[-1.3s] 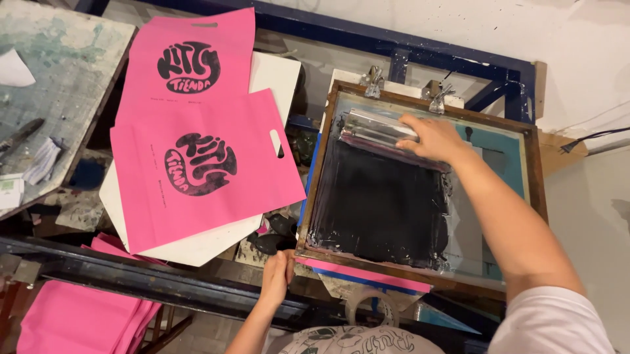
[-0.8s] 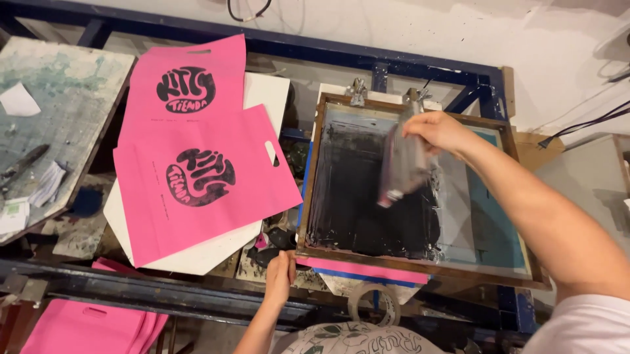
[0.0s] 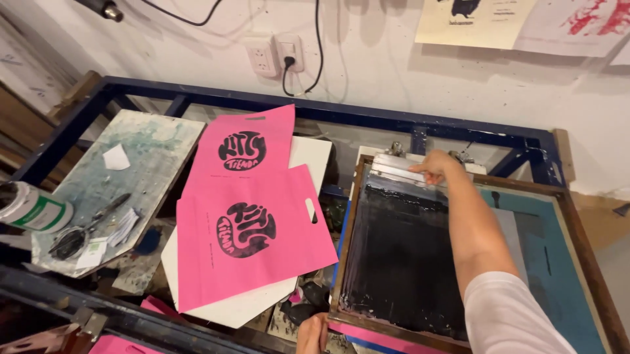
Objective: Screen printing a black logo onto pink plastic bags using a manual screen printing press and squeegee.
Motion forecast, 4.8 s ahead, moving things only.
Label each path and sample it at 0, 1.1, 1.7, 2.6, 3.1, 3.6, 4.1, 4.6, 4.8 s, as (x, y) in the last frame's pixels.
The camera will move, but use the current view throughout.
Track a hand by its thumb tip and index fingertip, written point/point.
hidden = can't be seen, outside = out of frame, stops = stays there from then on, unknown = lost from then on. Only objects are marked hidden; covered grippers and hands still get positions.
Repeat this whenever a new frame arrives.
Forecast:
wooden screen printing frame: (463, 258) (569, 195) (564, 179) (518, 157) (444, 240) stops
pink bag with black logo: (379, 340) (379, 340) (418, 316) outside outside outside outside outside outside
left hand: (315, 309)/(321, 341) (358, 281)/(329, 297) (357, 270)/(333, 264) (270, 263)/(270, 258) outside outside outside outside outside
right hand: (406, 171)/(422, 177) (597, 197)/(591, 162) (590, 183)/(584, 152) (575, 183)/(573, 151) (472, 327)/(438, 327) outside/(395, 310) outside (222, 242)/(210, 242) (325, 221)/(312, 210)

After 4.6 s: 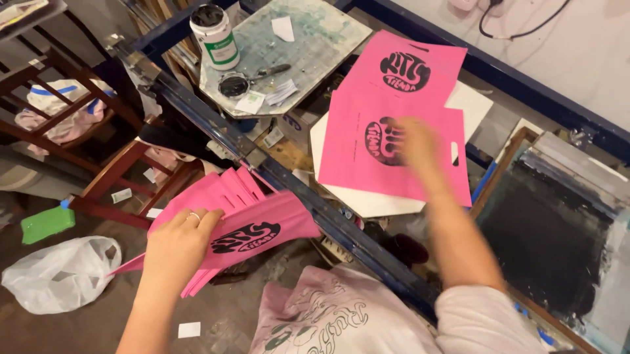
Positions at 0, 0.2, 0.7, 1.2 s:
pink bag with black logo: (236, 236) (232, 225) (214, 235) (227, 266)
pink bag with black logo: (392, 145) (392, 145) (396, 135) (329, 103)
left hand: (196, 231)/(214, 215) (197, 231)/(214, 215) (188, 250)/(207, 228) (203, 180)/(205, 195)
right hand: (396, 135)/(383, 130) (465, 165)/(454, 151) (451, 111)/(452, 111) (208, 162)/(210, 158)

